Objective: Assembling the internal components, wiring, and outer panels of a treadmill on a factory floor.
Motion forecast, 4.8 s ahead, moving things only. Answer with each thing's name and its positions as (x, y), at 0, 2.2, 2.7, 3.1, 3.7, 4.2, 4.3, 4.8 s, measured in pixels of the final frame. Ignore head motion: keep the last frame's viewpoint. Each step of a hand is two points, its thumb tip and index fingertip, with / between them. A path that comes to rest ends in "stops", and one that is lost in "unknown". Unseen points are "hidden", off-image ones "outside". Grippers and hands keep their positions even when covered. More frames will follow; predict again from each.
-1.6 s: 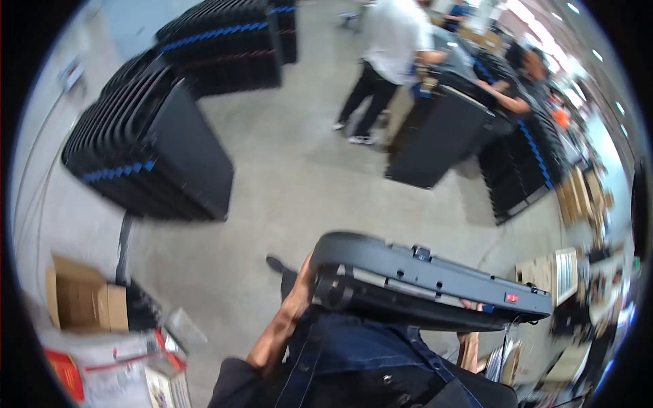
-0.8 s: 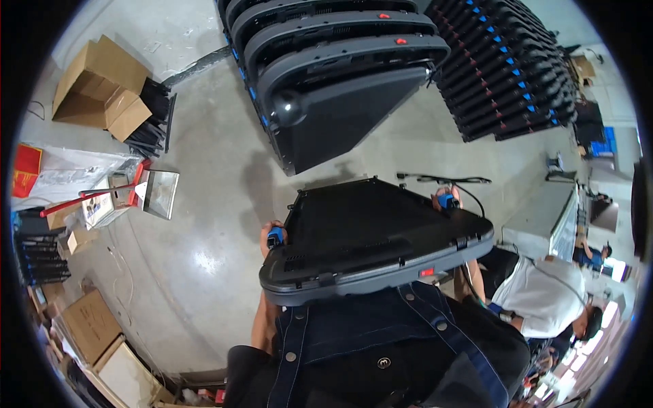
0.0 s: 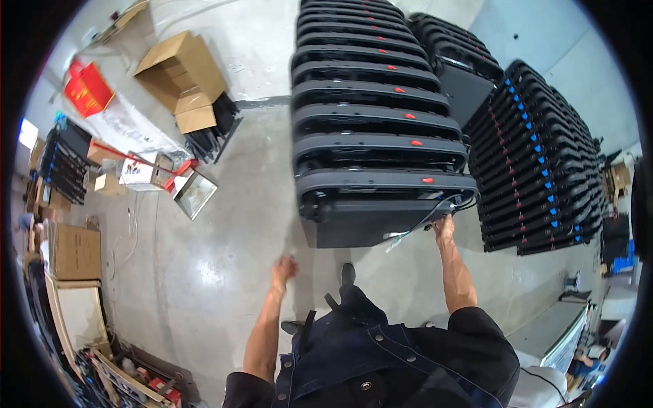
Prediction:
assembled black treadmill: (386, 209) (117, 395) stops
flat dark metal support bar: hidden hidden (130, 403) (126, 393) (99, 364) (102, 397) (106, 404) outside
left hand: (290, 256)/(294, 256) (145, 356)/(147, 356) (128, 337)/(132, 338) (131, 374)/(130, 369) (117, 388)/(116, 384) outside outside unknown
right hand: (450, 211)/(441, 213) (133, 388)/(133, 391) (128, 400)/(131, 399) (120, 384)/(122, 382) (85, 345)/(84, 340) (89, 376)/(93, 376) (95, 387)/(99, 389) (117, 407)/outside

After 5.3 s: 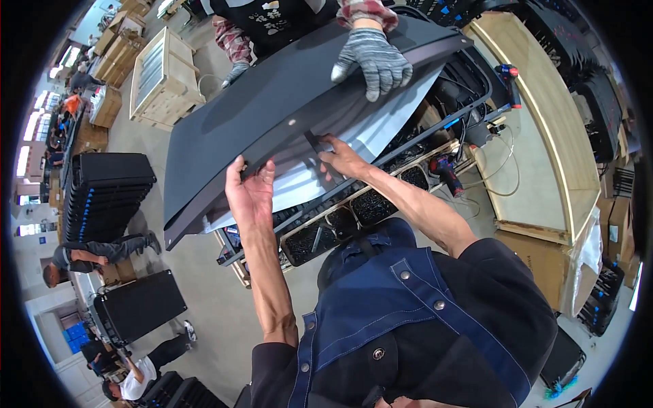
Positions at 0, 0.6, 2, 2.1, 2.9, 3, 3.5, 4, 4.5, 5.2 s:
treadmill deck with running belt: (301, 117) (311, 123) (325, 129) (325, 125) (293, 137) (307, 131) (301, 138) stops
black pneumatic screwdriver: hidden hidden hidden hidden (482, 135) (482, 142) (515, 131) (544, 180) (465, 177) (402, 157)
black bolt: hidden hidden hidden hidden hidden hidden hidden hidden (304, 244) (363, 219)
left hand: (237, 157)/(245, 147) (280, 208)/(288, 194) (251, 235)/(259, 223) (250, 235)/(257, 223) (246, 237)/(259, 232) (261, 234)/(268, 232) (319, 256)/(319, 260) (311, 242)/(309, 242) (309, 244)/(309, 242) (358, 222)/(361, 213)
right hand: (321, 154)/(316, 141) (456, 103)/(452, 99) (458, 102)/(455, 108) (456, 101)/(452, 109) (486, 143)/(496, 141) (477, 150)/(483, 145) (511, 129)/(512, 128) (565, 169)/(544, 157) (467, 156)/(458, 142) (398, 141)/(382, 124)

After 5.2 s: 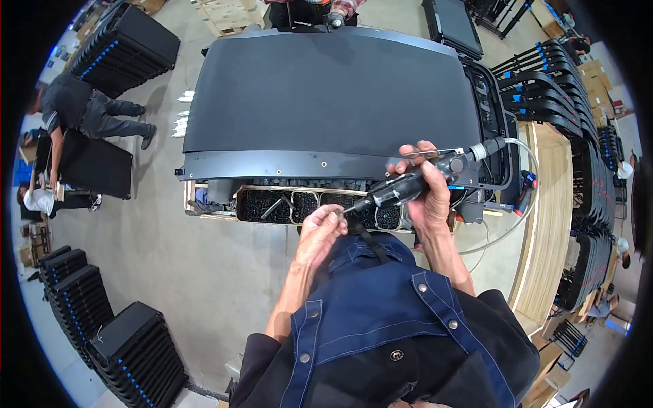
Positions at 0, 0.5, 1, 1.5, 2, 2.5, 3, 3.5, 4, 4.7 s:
treadmill deck with running belt: (332, 102) (332, 102) (332, 102) (325, 100) (322, 100) (321, 100) (314, 104) (313, 105) (315, 97) (316, 90)
black pneumatic screwdriver: (418, 182) (414, 184) (380, 151) (335, 133) (335, 136) (317, 147) (333, 174) (342, 135) (331, 109) (348, 100)
black bolt: (340, 213) (352, 213) (331, 167) (302, 165) (299, 169) (298, 169) (296, 170) (295, 171) (302, 173) (314, 166)
left hand: (334, 214)/(341, 207) (354, 214)/(348, 208) (326, 164)/(340, 165) (283, 170)/(290, 176) (284, 169)/(294, 174) (281, 169)/(292, 175) (281, 173)/(289, 178) (384, 197)/(381, 173) (420, 178)/(414, 166) (397, 171)/(400, 153)
right hand: (427, 165)/(421, 142) (425, 167)/(422, 152) (343, 153)/(356, 126) (304, 156)/(296, 129) (303, 156)/(302, 129) (294, 167)/(284, 144) (304, 184)/(294, 165) (306, 160)/(308, 122) (299, 137)/(294, 109) (318, 109)/(314, 79)

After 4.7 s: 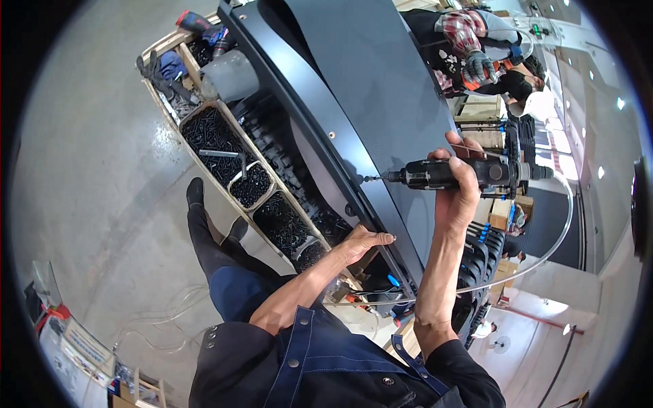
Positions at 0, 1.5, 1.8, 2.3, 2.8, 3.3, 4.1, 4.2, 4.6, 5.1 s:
treadmill deck with running belt: (362, 107) (366, 111) (363, 112) (359, 116) (351, 111) (352, 110) (351, 115) (349, 122) stops
black pneumatic screwdriver: (457, 174) (455, 175) (449, 162) (446, 191) (447, 181) (434, 192) (439, 191) stops
L-shaped metal socket wrench: (221, 154) (221, 154) (221, 154) (221, 154) (221, 154) (221, 154) (221, 154) (221, 154) (221, 154) (237, 170)
left hand: (393, 241)/(394, 226) (385, 237)/(392, 225) (385, 237)/(391, 224) (392, 239)/(387, 222) (384, 230)/(382, 217) (251, 70)/(271, 76) (248, 65)/(268, 79) (250, 64)/(270, 81) (252, 114)/(254, 136) (228, 161)/(241, 153)
right hand: (457, 162)/(465, 138) (439, 169)/(455, 138) (434, 158)/(444, 127) (405, 199)/(428, 162) (415, 173)/(434, 147) (393, 175)/(418, 155) (323, 217)/(329, 211) (277, 211)/(278, 207) (244, 202)/(244, 196) (262, 198)/(261, 198)

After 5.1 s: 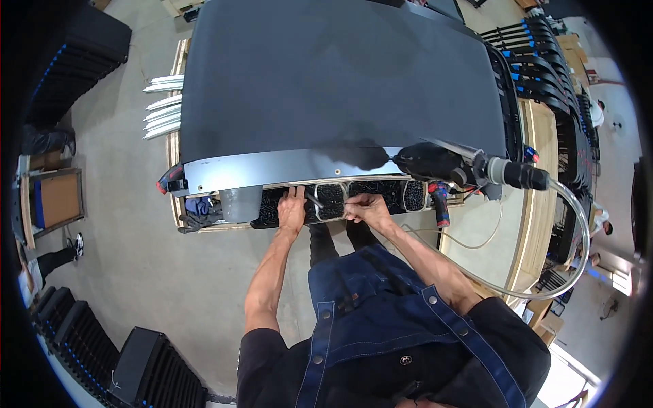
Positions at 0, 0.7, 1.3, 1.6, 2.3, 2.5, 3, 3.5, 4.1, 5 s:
black pneumatic screwdriver: (454, 165) (454, 165) (454, 165) (454, 165) (457, 163) (461, 147) (456, 150) stops
L-shaped metal socket wrench: (313, 200) (398, 271) (412, 240) (406, 240) (382, 206) (382, 200) (378, 193) stops
small metal nut: (346, 204) (408, 224) (418, 226) hidden hidden hidden hidden hidden hidden hidden
left hand: (301, 200)/(303, 187) (392, 230)/(391, 225) (415, 230)/(410, 226) (416, 235)/(404, 233) (381, 158)/(385, 159) (385, 152)/(388, 155) (378, 152)/(375, 147) (384, 151)/(380, 146) (385, 155)/(380, 150) (381, 156)/(379, 148)
right hand: (347, 206)/(346, 204) (416, 220)/(408, 218) (427, 222)/(418, 219) (418, 228)/(410, 229) (403, 179)/(411, 123) (414, 162)/(426, 104) (421, 171)/(431, 133) (425, 160)/(438, 127) (422, 168)/(432, 134) (427, 165)/(428, 129)

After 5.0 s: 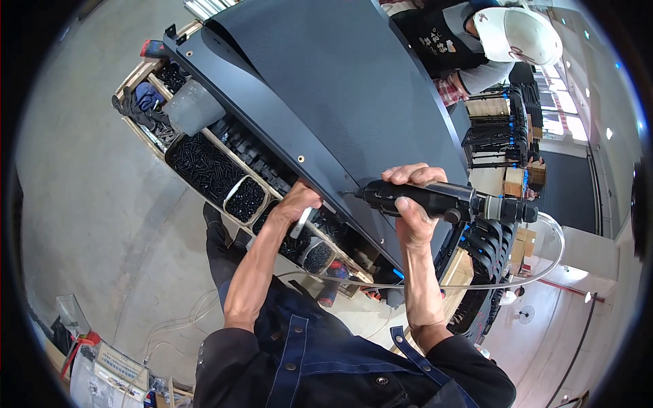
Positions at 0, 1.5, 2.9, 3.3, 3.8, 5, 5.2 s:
black pneumatic screwdriver: (434, 200) (422, 201) (382, 300) (389, 302) stops
L-shaped metal socket wrench: (301, 222) (224, 172) (214, 172) stops
orange pneumatic screwdriver: hidden hidden (354, 284) (354, 284) (356, 294) (431, 367) (431, 356)
handful of small black screws: hidden hidden hidden hidden hidden (272, 232) (292, 248)
left hand: (326, 194)/(330, 187) (214, 188)/(214, 178) (283, 254)/(277, 252) (261, 230)/(254, 222) (273, 237)/(270, 209) (285, 229)/(286, 229) (301, 241)/(301, 246)
right hand: (397, 202)/(418, 175) (387, 176)/(416, 166) (374, 300)/(379, 301) (378, 330)/(370, 327) (348, 282)/(351, 282) (429, 365)/(443, 352) (428, 354)/(443, 334)

